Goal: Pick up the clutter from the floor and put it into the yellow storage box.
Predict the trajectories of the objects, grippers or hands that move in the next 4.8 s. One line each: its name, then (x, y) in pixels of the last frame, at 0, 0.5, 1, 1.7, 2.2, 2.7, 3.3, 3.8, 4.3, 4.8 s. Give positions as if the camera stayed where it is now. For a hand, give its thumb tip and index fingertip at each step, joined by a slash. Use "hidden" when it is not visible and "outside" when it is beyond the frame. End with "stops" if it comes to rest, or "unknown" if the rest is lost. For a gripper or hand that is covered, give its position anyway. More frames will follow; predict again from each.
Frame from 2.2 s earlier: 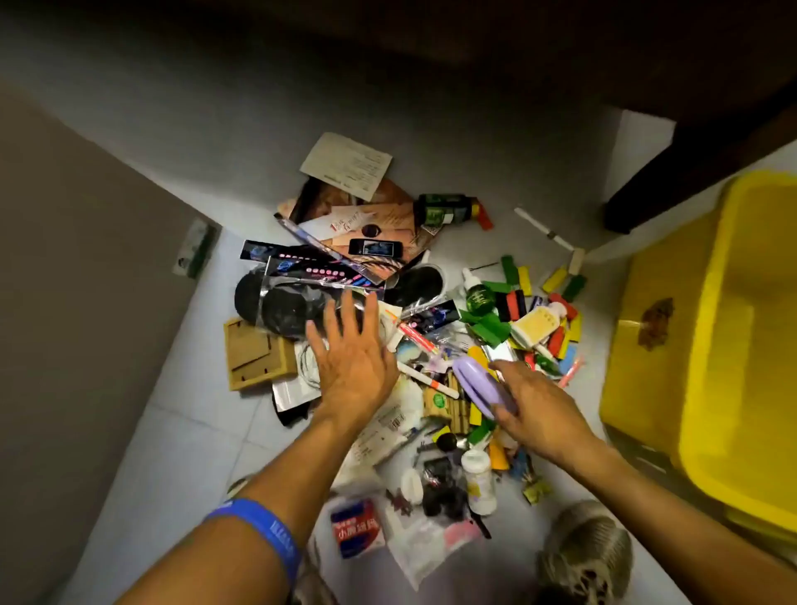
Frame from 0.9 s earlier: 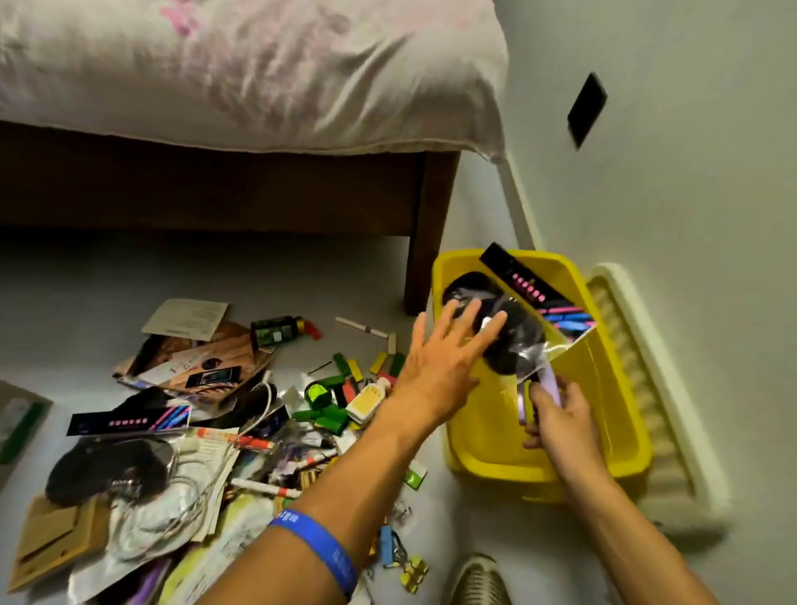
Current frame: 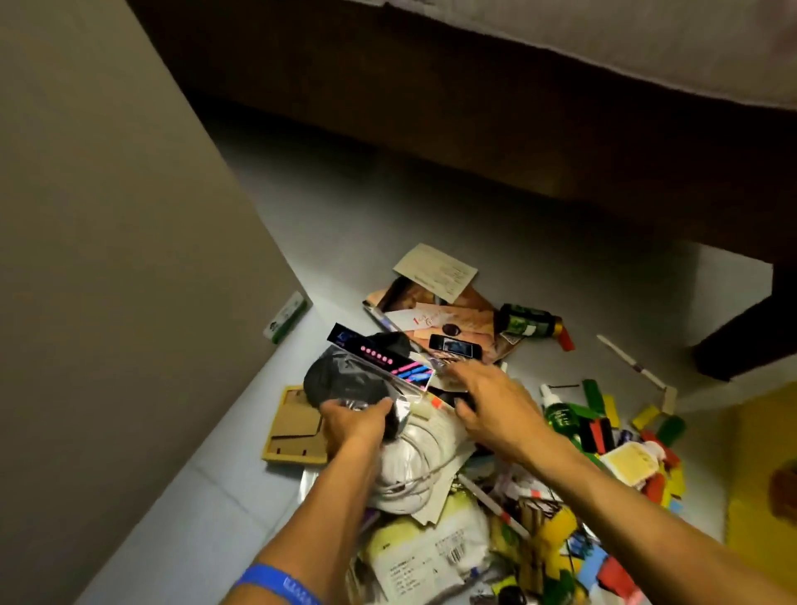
packaged black eye mask: (359, 377) (309, 370) (402, 348) outside outside stops
loose black eye mask: (390, 342) (378, 357) (486, 377) outside outside stops
pink pen in clear wrapper: (680, 591) (680, 591) (680, 591) (680, 591) (680, 591) (665, 572) (586, 401) (592, 345) (575, 340) outside
cream flat stick: hidden hidden hidden hidden (711, 408) (711, 408) (667, 394) (633, 304) (604, 328) outside
white pen with purple band: (631, 362) (631, 362) (631, 362) (631, 362) (631, 362) (631, 362) (631, 362) (637, 319) (610, 353) (689, 435)
left hand: (388, 399)/(347, 399) (279, 415)/(265, 383) (363, 395)/(365, 367) outside (659, 503)/(674, 482) (647, 599)/(643, 572) (571, 443)/(587, 442) (584, 392)/(597, 385) (572, 379)/(587, 380) outside
right hand: (457, 396)/(442, 365) (395, 364)/(377, 332) (497, 371)/(479, 354) outside outside (689, 492)/(699, 459) (666, 437)/(678, 436) (669, 336)/(663, 319) (630, 372)/(628, 377) outside

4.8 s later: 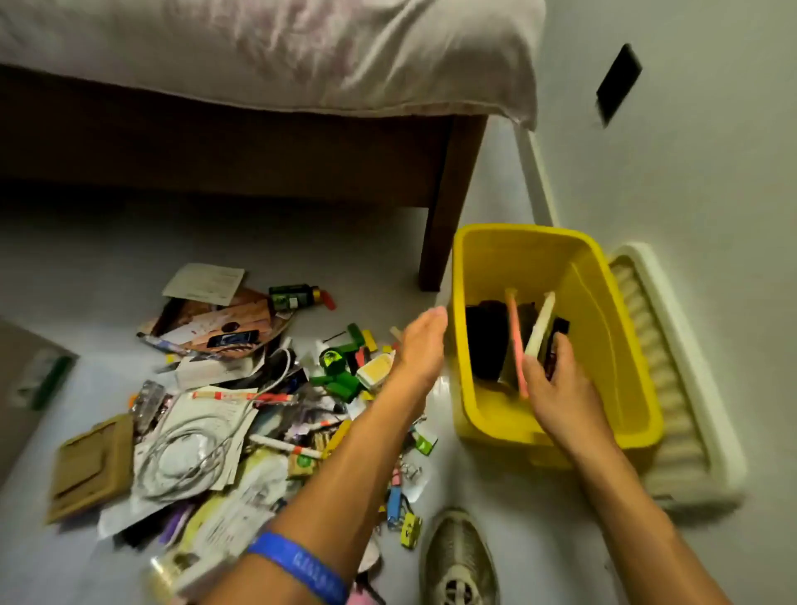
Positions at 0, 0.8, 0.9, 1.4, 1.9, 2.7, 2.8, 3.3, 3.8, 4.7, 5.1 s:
cream flat stick: (540, 327) (508, 408) stops
white pen with purple band: (411, 345) (523, 421) stops
handful of colored blocks: hidden (367, 452) (367, 452) (368, 452) (411, 482) (397, 510) (404, 500) (413, 395) (388, 404) (355, 437) (335, 436)
left hand: (443, 311)/(460, 325) (339, 462)/(335, 440) (334, 460)/(330, 438) (322, 472)/(319, 452) (343, 468)/(346, 445) (338, 462)/(347, 458) (328, 470)/(345, 458) (359, 415)/(353, 441) (347, 420)/(360, 421) (352, 405)/(366, 414) (335, 409)/(347, 409)
right hand: (527, 355)/(542, 335) (373, 471)/(361, 445) (372, 459)/(366, 442) (373, 449)/(371, 436) (388, 471)/(396, 454) (385, 518)/(389, 509) (391, 508)/(389, 506) (399, 389)/(421, 394) (376, 404)/(392, 409) (385, 417)/(371, 399) (370, 431)/(379, 423)

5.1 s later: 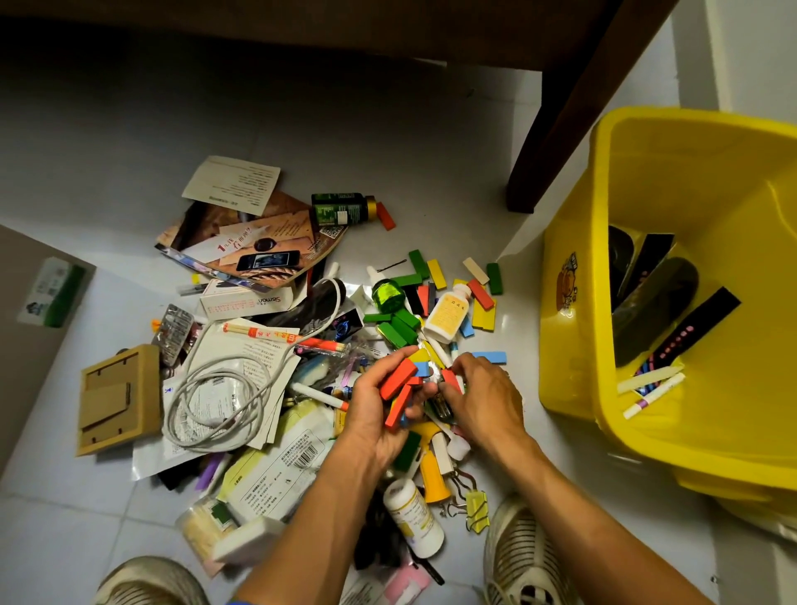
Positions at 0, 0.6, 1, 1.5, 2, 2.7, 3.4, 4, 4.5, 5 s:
handful of colored blocks: (405, 384) (429, 373) (450, 368) (411, 348) (405, 353) (457, 334) (646, 364) stops
white bottle with yellow label: (447, 314) (447, 314) (478, 345) (498, 356) stops
left hand: (409, 355)/(422, 355) (450, 334)/(447, 333) (468, 364)/(455, 340) (419, 319)/(383, 323) (418, 329)/(397, 329) (452, 307)/(468, 318) (688, 277)/(691, 280) (383, 332)/(388, 304) (393, 311)/(388, 304) (399, 318)/(391, 299)
right hand: (443, 377)/(454, 368) (489, 359)/(492, 344) (492, 360)/(501, 357) (470, 311)/(468, 307) (470, 310)/(497, 310) (507, 308)/(479, 294) outside/(778, 304) (455, 334)/(441, 325) (431, 336)/(427, 324) (448, 348)/(443, 327)

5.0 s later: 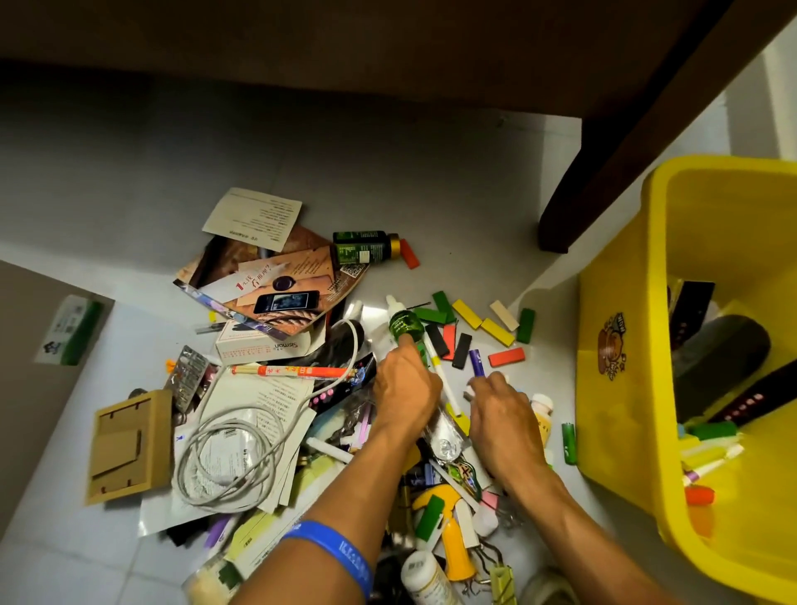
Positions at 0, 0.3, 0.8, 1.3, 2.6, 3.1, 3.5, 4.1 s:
handful of colored blocks: (467, 327) (467, 327) (437, 343) (451, 325) (445, 337) (452, 345) (462, 350) (473, 334)
left hand: (423, 370)/(415, 348) (438, 371)/(425, 352) (437, 349)/(446, 333) (434, 311)/(443, 305) (441, 337)/(430, 343) (443, 355)/(432, 333) (443, 356)/(425, 339) (454, 345)/(434, 335)
right hand: (476, 404)/(470, 380) (487, 405)/(479, 397) (459, 423)/(456, 410) (506, 401)/(502, 398) (464, 339)/(473, 340) (457, 352)/(476, 347) (475, 351)/(484, 348) (500, 324)/(509, 323)

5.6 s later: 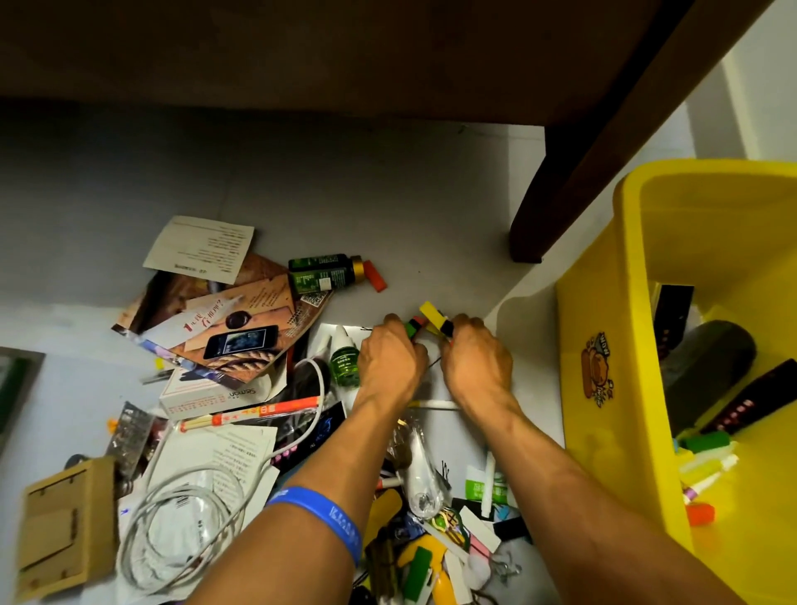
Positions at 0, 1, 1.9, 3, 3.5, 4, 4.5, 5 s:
handful of colored blocks: (430, 323) outside hidden hidden hidden hidden hidden hidden
dark green bottle with gold cap: (325, 273) (325, 273) (341, 272) (263, 316) (241, 329) (194, 346) (185, 341) (149, 305)
brown magazines: (222, 318) (222, 318) (222, 318) (222, 318) (222, 318) (213, 339) (218, 332) (56, 272)
cream paper slip: (199, 248) (199, 248) (199, 248) (199, 248) (199, 248) (199, 248) (144, 307) (48, 188)
yellow block: (433, 316) (522, 409) (396, 300) (341, 299) (344, 293) (262, 269) (241, 311) (192, 331)
left hand: (417, 340)/(401, 335) outside (334, 294)/(328, 246) (264, 333)/(238, 304) (243, 347)/(215, 310) (195, 346)/(181, 342) (172, 335)/(186, 334) (118, 328)/(129, 291)
right hand: (452, 330)/(458, 325) outside (409, 309)/(402, 288) (351, 285)/(355, 288) (337, 299)/(350, 280) (237, 276)/(252, 253) (219, 316)/(208, 298) (152, 337)/(168, 280)

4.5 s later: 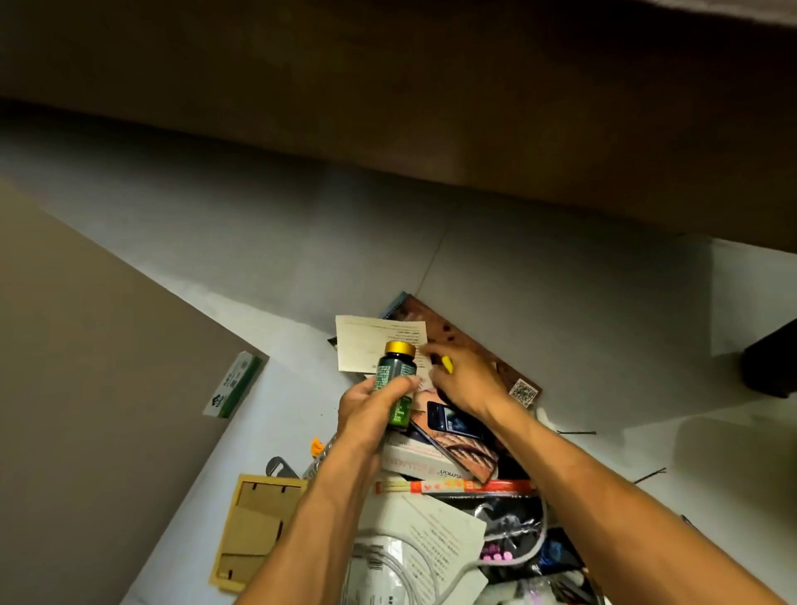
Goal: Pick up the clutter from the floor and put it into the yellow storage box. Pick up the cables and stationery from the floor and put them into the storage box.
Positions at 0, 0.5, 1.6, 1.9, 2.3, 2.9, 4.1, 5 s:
dark green bottle with gold cap: (396, 380) (465, 391) hidden hidden hidden hidden hidden hidden
brown magazines: (448, 387) (501, 352) hidden outside hidden outside hidden hidden
cream paper slip: (376, 342) (455, 261) hidden hidden hidden hidden hidden hidden
yellow block: (447, 364) (496, 400) hidden hidden hidden hidden hidden hidden
left hand: (422, 382)/(413, 378) (496, 398)/(481, 358) unknown
right hand: (428, 364)/(418, 345) (466, 398)/(476, 344) outside outside unknown

